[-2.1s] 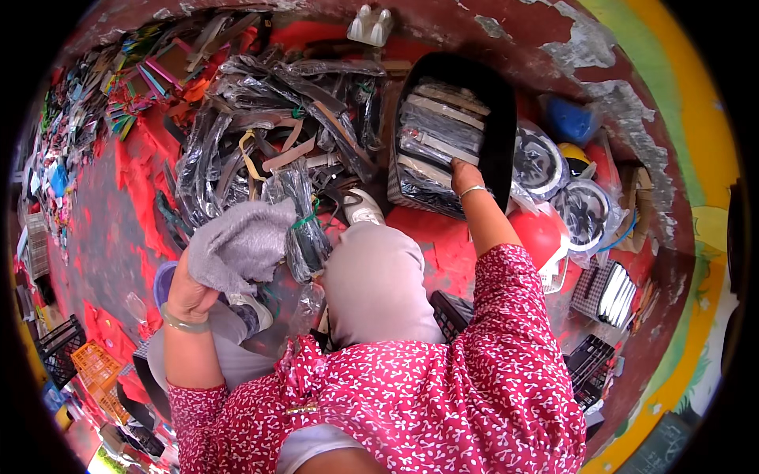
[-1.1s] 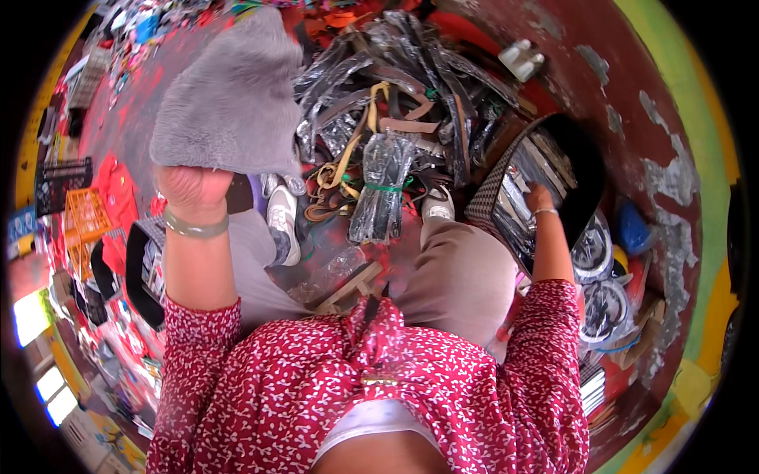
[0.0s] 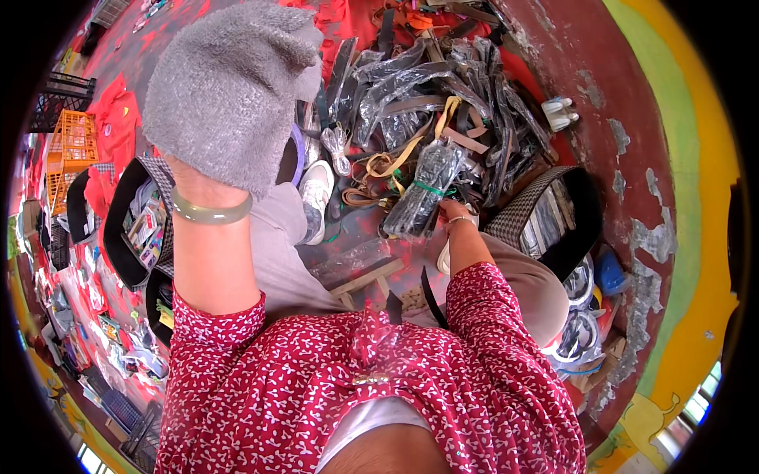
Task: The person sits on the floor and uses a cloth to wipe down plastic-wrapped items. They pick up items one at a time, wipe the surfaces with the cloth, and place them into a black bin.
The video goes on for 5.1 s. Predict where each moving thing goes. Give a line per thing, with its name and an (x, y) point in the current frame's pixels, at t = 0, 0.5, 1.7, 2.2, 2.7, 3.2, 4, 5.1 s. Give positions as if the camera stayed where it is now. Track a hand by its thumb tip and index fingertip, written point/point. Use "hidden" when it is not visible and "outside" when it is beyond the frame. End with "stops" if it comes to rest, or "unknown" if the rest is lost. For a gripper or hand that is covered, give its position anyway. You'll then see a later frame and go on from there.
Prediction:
grey cloth: (231, 92) (253, 93) (260, 101) (266, 114) (276, 101) (276, 101) (270, 99) (331, 82)
bundle of plastic-wrapped belts: (426, 190) (415, 179) (419, 189) (421, 191) (420, 191) (422, 209) stops
green tie string: (432, 188) (414, 179) (426, 187) (425, 191) (422, 191) (463, 156) (481, 164) hidden
left hand: (312, 68)/(316, 21) (333, 48)/(359, 20) (335, 43)/(336, 24) (247, 34)/(319, 19) (182, 82)/(319, 7) (368, 61)/(354, 30) (354, 22)/(359, 14) (404, 60)/(406, 45)
right hand: (439, 202)/(438, 200) (420, 194)/(424, 187) (457, 185)/(455, 189) (448, 195)/(454, 197) (431, 199)/(427, 207) (488, 141)/(488, 152) (479, 162)/(484, 162) (544, 118)/(524, 103)

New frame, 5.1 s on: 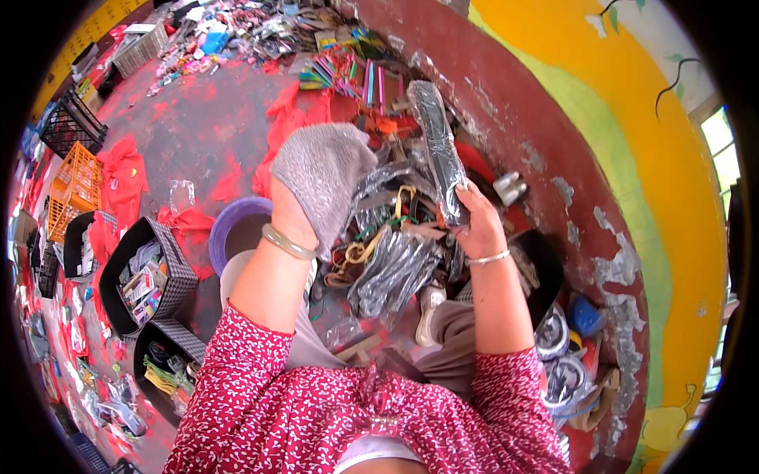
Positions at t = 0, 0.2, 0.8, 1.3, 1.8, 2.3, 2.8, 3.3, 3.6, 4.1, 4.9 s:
grey cloth: (324, 175) (342, 164) (382, 166) (342, 157) (275, 128) (317, 130) (342, 150) (411, 199) (428, 222) (425, 243) (406, 217)
plastic-wrapped black belt: (439, 152) (425, 123) (387, 138) (351, 155) (342, 183) (369, 183) (376, 168) (439, 192) (448, 216) (472, 223) (463, 190)
left hand: (363, 161)/(365, 152) (391, 162)/(388, 148) (402, 165)/(403, 154) (365, 135)/(368, 130) (283, 103)/(298, 102) (334, 111)/(339, 105) (369, 129)/(368, 122) (447, 206)/(456, 185) (460, 231)/(462, 223) (447, 253)/(457, 241) (440, 207)/(445, 204)
right hand: (462, 185)/(448, 179) (452, 169)/(440, 155) (412, 198)/(397, 182) (392, 213)/(393, 211) (391, 241)/(388, 232) (394, 224)/(388, 224) (393, 218)/(386, 212) (455, 166)/(431, 155) (485, 162)/(463, 160) (526, 161)/(506, 159) (482, 169)/(460, 163)

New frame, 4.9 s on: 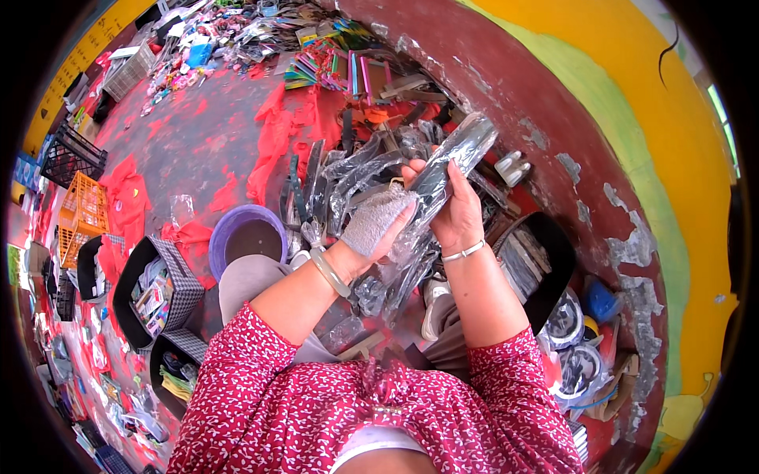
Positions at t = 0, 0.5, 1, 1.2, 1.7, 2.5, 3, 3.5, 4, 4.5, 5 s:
grey cloth: (377, 219) (369, 210) (349, 211) (360, 186) (345, 174) (340, 164) (328, 162) (276, 137) (265, 141) (279, 143) (284, 144)
plastic-wrapped black belt: (439, 184) (485, 176) (449, 163) (437, 158) (433, 160) (380, 173) (359, 188) (333, 207) (336, 190) stops
left hand: (413, 205)/(421, 200) (403, 224)/(415, 203) (373, 221)/(394, 201) (346, 217)/(382, 175) (349, 153)/(375, 141) (362, 162)/(375, 150) (348, 159)/(366, 150) (272, 128)/(299, 127) (251, 130)/(296, 104) (287, 136)/(318, 120) (280, 134)/(317, 130)
right hand: (459, 158)/(435, 153) (494, 152)/(478, 148) (446, 169)/(455, 134) (436, 177)/(444, 135) (450, 166)/(440, 143) (395, 185)/(398, 157) (375, 197)/(366, 172) (355, 231)/(344, 204) (368, 218)/(366, 184) (359, 225)/(354, 191) (362, 221)/(355, 187)

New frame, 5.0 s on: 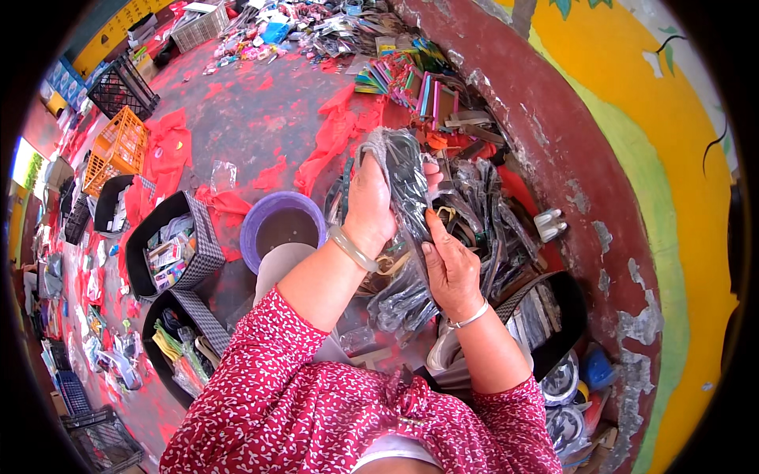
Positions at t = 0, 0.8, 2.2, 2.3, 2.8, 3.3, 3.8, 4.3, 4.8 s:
grey cloth: (375, 149) (405, 174) (474, 267) (474, 269) (464, 281) (451, 237) (457, 260) (446, 210) (382, 187)
plastic-wrapped black belt: (410, 207) (441, 197) (504, 253) (504, 254) (518, 262) (508, 221) (538, 221) (550, 223) (506, 203)
left hand: (374, 138)/(409, 146) (427, 170)/(444, 155) (487, 277)/(490, 282) (484, 284)/(491, 286) (475, 301)/(479, 303) (460, 236)/(461, 254) (470, 253)/(470, 273) (463, 237)/(460, 204) (422, 188)/(431, 172)
right hand: (428, 243)/(433, 211) (443, 230)/(461, 202) (543, 199)/(531, 199) (549, 200)/(538, 200) (575, 211)/(567, 209) (543, 206)/(512, 185) (550, 207)/(541, 205) (562, 208)/(552, 207) (493, 206)/(492, 203)

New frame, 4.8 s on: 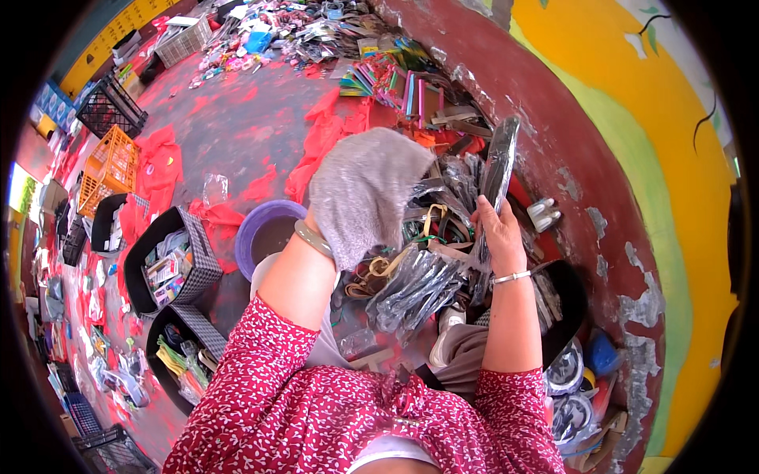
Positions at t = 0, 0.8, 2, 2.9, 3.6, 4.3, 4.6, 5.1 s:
grey cloth: (365, 190) (398, 210) (348, 164) (352, 148) (353, 155) (421, 190) (454, 245) (457, 273)
plastic-wrapped black belt: (493, 196) (443, 168) (374, 196) (383, 198) (384, 193) (411, 188) (451, 233) (471, 245)
left hand: (405, 187)/(414, 170) (392, 172)/(423, 170) (316, 134)/(364, 127) (344, 128)/(373, 131) (350, 133)/(383, 141) (415, 174)/(430, 174) (461, 221)/(473, 220) (470, 258)/(477, 259)
right hand: (481, 199)/(480, 196) (440, 214)/(461, 181) (398, 248)/(391, 239) (398, 250)/(392, 244) (402, 243)/(396, 244) (447, 213)/(443, 219) (488, 190)/(466, 184) (523, 191)/(503, 189)

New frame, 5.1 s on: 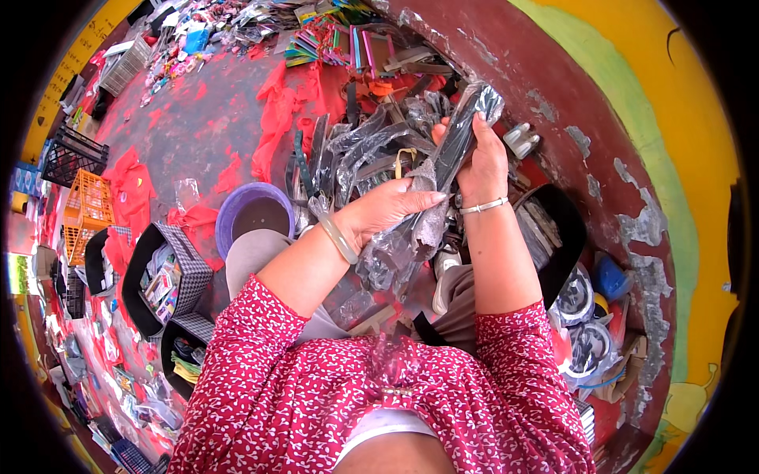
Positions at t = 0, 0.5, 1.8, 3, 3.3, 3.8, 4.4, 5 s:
grey cloth: (427, 213) (420, 214) (364, 174) (414, 191) (412, 179) (414, 182) (417, 199) (429, 210)
plastic-wrapped black belt: (436, 180) (463, 167) (502, 148) (468, 131) (477, 131) (492, 130) (533, 140) (527, 248)
left hand: (437, 193)/(446, 194) (445, 201)/(450, 197) (341, 138)/(363, 127) (404, 164)/(418, 161) (410, 163)/(423, 160) (421, 180)/(429, 163) (425, 196)/(436, 189) (427, 187)/(441, 183)
right hand: (483, 112)/(460, 115) (515, 113)/(495, 111) (558, 117)/(537, 109) (477, 118)/(456, 116) (486, 115)/(465, 114) (515, 114)/(496, 108) (557, 121)/(545, 117) (541, 278)/(545, 268)

